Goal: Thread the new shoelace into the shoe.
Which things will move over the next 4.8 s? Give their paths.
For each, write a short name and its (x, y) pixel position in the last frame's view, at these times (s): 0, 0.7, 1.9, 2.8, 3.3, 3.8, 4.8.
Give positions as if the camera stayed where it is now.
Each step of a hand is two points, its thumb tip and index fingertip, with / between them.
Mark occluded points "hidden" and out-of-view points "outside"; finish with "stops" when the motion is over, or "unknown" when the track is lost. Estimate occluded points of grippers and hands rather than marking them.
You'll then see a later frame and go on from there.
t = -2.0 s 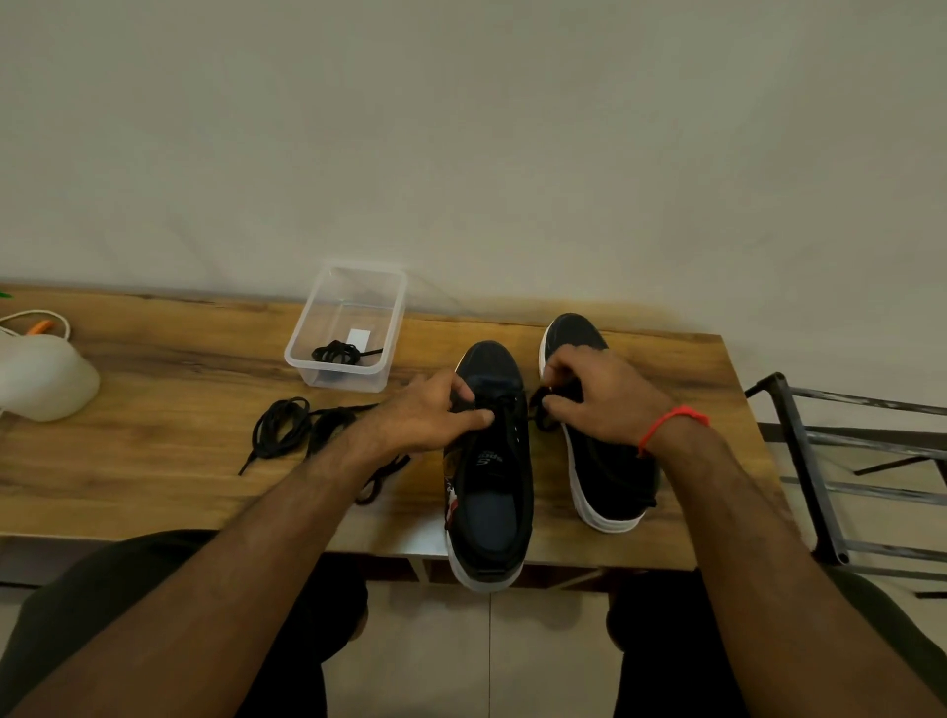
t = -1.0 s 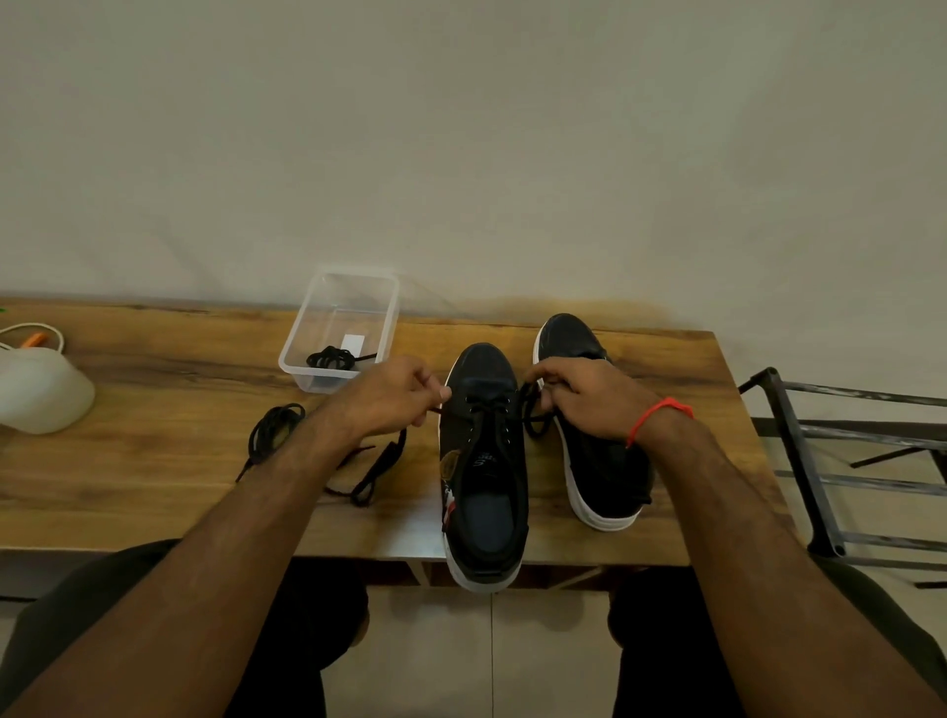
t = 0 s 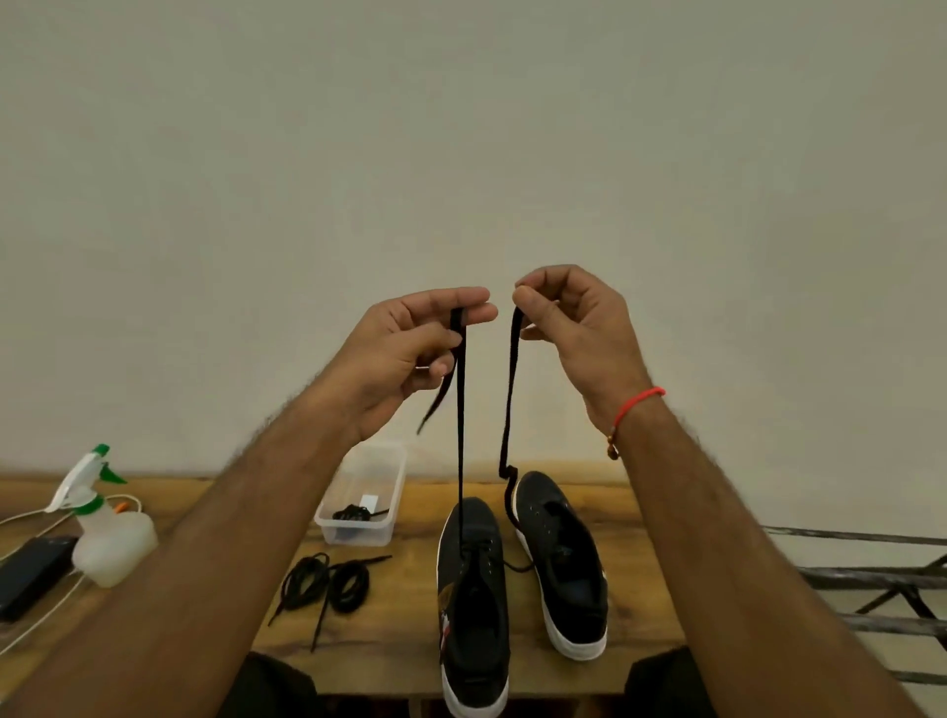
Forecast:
black flat shoelace: (460, 459) (467, 393) (483, 336) (417, 482) (463, 555) (463, 558) (441, 583)
black sneaker with white sole: (473, 610) (473, 610) (473, 610) (473, 610) (473, 610) (469, 588) (472, 590)
left hand: (449, 344)/(481, 303) (486, 136)/(496, 142) (514, 51)/(503, 40) (420, 273)/(421, 267) (449, 521)/(443, 530) (471, 557)/(458, 567) (449, 550)/(455, 566)
right hand: (521, 293)/(521, 288) (539, 178)/(538, 177) (534, 36)/(527, 31) (545, 298)/(528, 299) (498, 511)/(491, 519) (480, 554)/(478, 553) (464, 558)/(466, 559)

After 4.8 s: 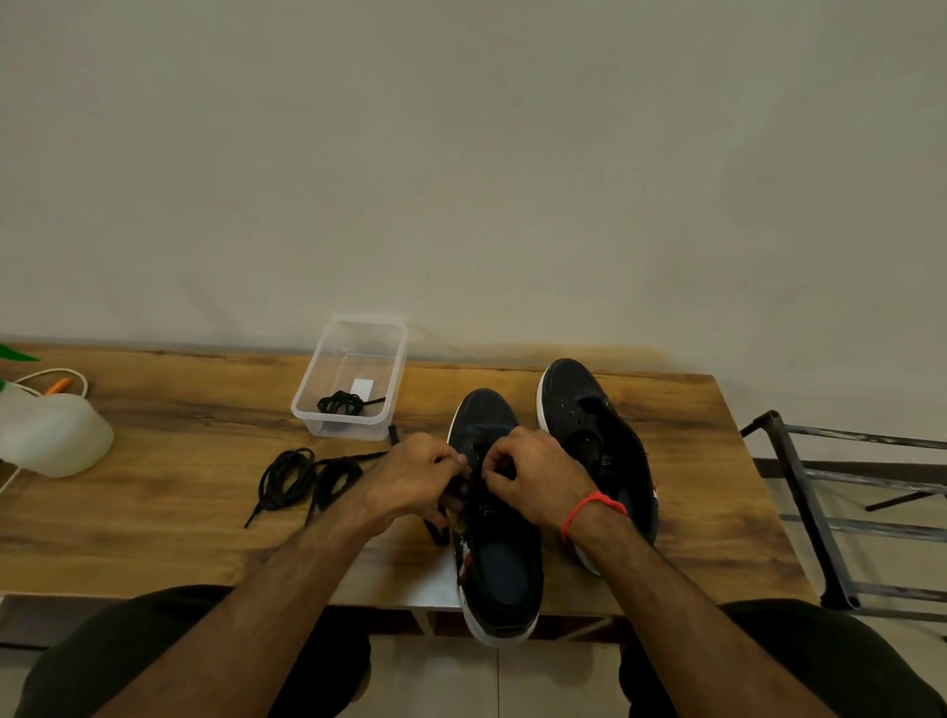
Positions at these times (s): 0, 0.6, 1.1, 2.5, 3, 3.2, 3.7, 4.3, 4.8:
black flat shoelace: (451, 496) (421, 471) (426, 437) (417, 501) (405, 536) (413, 539) (440, 478) (479, 448) (429, 487)
left hand: (462, 459)/(469, 475) (363, 354)/(377, 356) (333, 355)/(356, 359) (431, 466)/(422, 471) (458, 461)/(446, 518) (453, 471)/(436, 500) (418, 353)/(447, 356) (465, 456)/(463, 482) (398, 357)/(429, 367)
right hand: (481, 468)/(483, 468) (483, 475)/(471, 451) (483, 471)/(472, 455) (482, 475)/(473, 458) (481, 463)/(474, 460) (476, 465)/(476, 463) (469, 461)/(472, 453) (554, 365)/(532, 360) (440, 489)/(442, 503)

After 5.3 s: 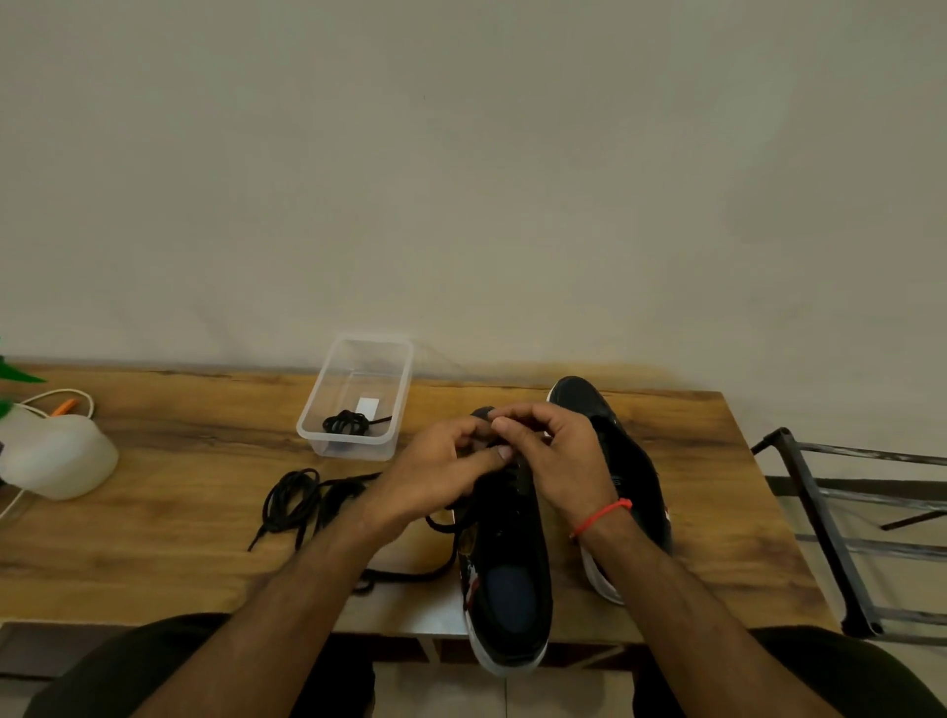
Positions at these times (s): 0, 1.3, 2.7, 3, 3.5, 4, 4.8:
black flat shoelace: (441, 526) (438, 551) (531, 481) (514, 490) (534, 482) (535, 472) (485, 496)
left hand: (508, 440)/(516, 434) (510, 494)/(510, 494) (501, 489)/(467, 438) (500, 494)/(470, 441) (500, 496)/(469, 435) (498, 497)/(469, 434) (482, 482)/(475, 478)
right hand: (499, 421)/(492, 414) (541, 498)/(522, 508) (641, 388)/(645, 389) (524, 499)/(512, 486) (568, 442)/(543, 416) (644, 382)/(642, 381) (529, 483)/(532, 483)

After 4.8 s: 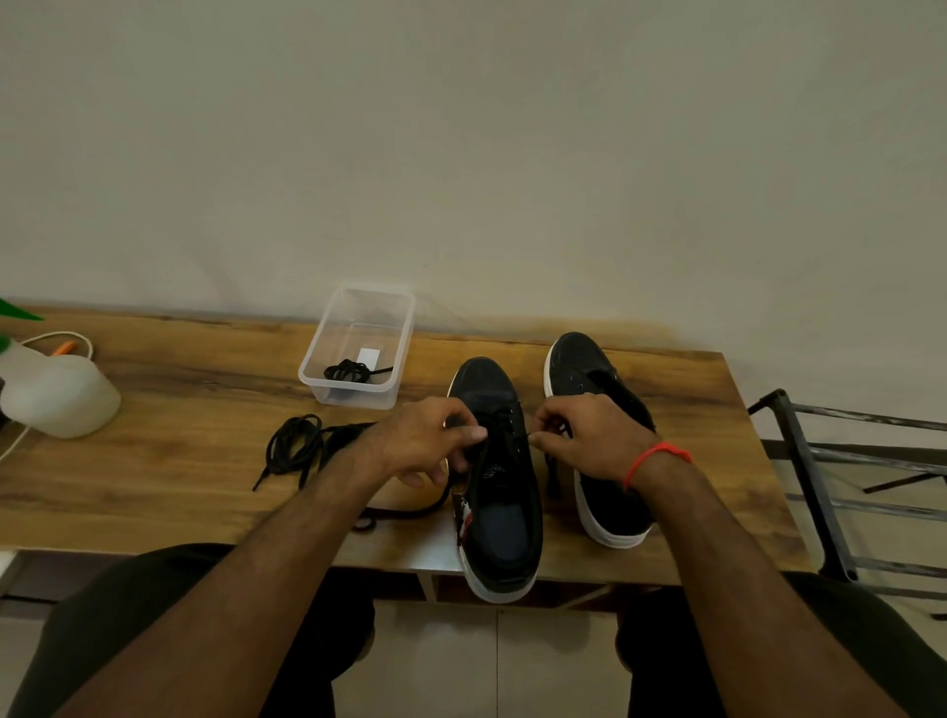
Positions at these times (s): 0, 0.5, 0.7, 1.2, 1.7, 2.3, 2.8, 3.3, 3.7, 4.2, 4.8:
black flat shoelace: (485, 444) (490, 440) (487, 442) (469, 432) (494, 345) (527, 241) (554, 81) (607, 43) (627, 20) (627, 34) (407, 466)
left hand: (483, 430)/(476, 427) (464, 433)/(460, 436) (462, 432)/(456, 437) (453, 368)/(461, 384) (449, 205)/(545, 173) outside unknown
right hand: (529, 433)/(532, 433) (532, 442)/(535, 445) (538, 443)/(541, 445) (558, 381)/(530, 399) (594, 186)/(588, 202) outside unknown

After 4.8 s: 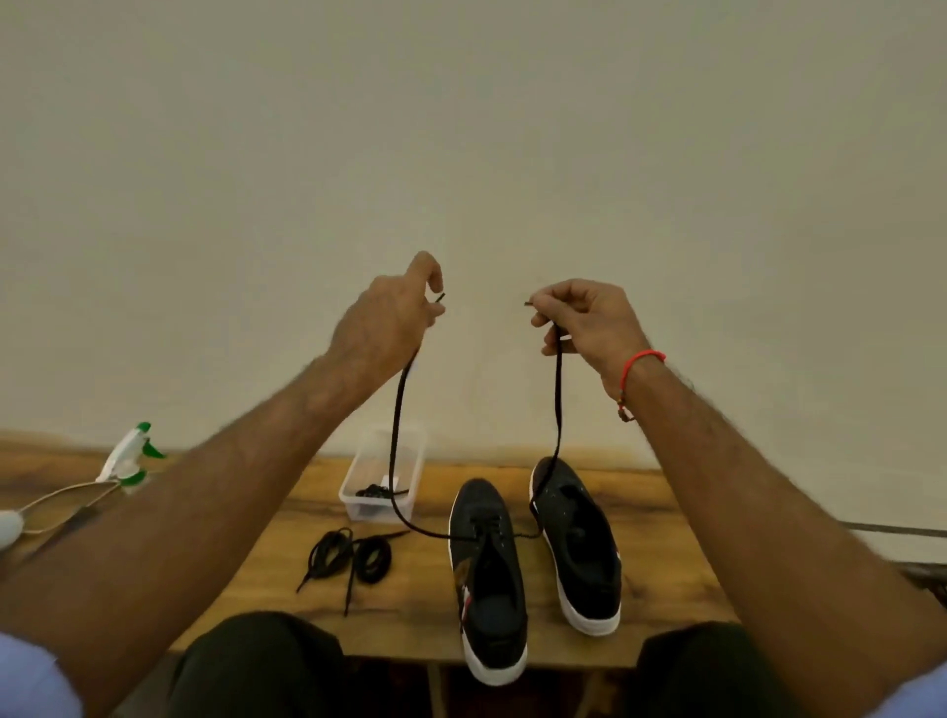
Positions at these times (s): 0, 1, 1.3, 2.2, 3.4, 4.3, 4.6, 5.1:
black flat shoelace: (422, 530) (473, 543) (470, 546) (431, 520) (432, 550) (432, 579) (426, 596) (426, 584)
left hand: (435, 302)/(435, 291) (466, 548)/(471, 553) (463, 550)/(470, 552) (369, 450)/(380, 452) (438, 516)/(425, 532) (433, 551)/(430, 550) (445, 539)/(429, 568) (440, 474)/(448, 482)
right hand: (541, 304)/(534, 308) (486, 540)/(486, 544) (477, 545)/(478, 546) (471, 539)/(470, 532) (468, 550)/(474, 536) (472, 550)/(474, 538) (471, 551)/(473, 538) (469, 542)/(471, 510)

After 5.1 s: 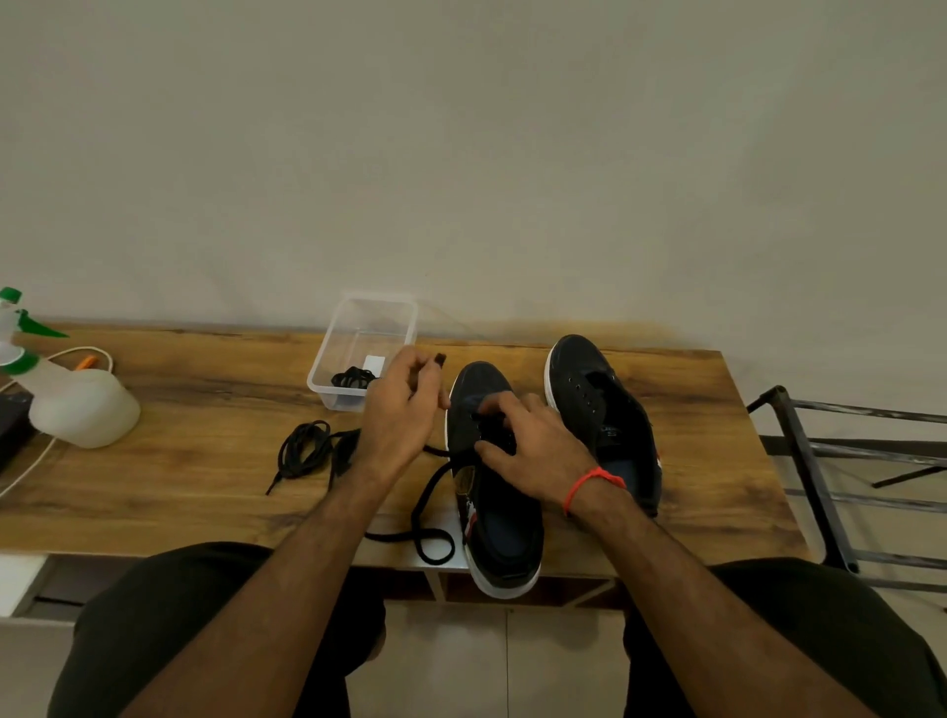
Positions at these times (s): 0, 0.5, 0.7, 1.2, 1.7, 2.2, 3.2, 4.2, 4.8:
black flat shoelace: (420, 500) (428, 484) (440, 464) (437, 480) (426, 455) (426, 529) (428, 533) (432, 538) (523, 437)
left hand: (436, 364)/(446, 375) (476, 374)/(477, 358) (450, 347)/(435, 319) (492, 405)/(492, 393) (397, 321)/(374, 307) (505, 447)/(506, 442) (505, 438)/(498, 440) (509, 451)/(501, 433) (491, 489)/(453, 401)
right hand: (475, 446)/(477, 406) (491, 397)/(481, 405) (479, 429)/(483, 387) (506, 464)/(516, 451) (507, 459)/(515, 453) (526, 449)/(523, 459) (521, 445)/(515, 446) (518, 439)/(516, 442) (586, 371)/(575, 351)

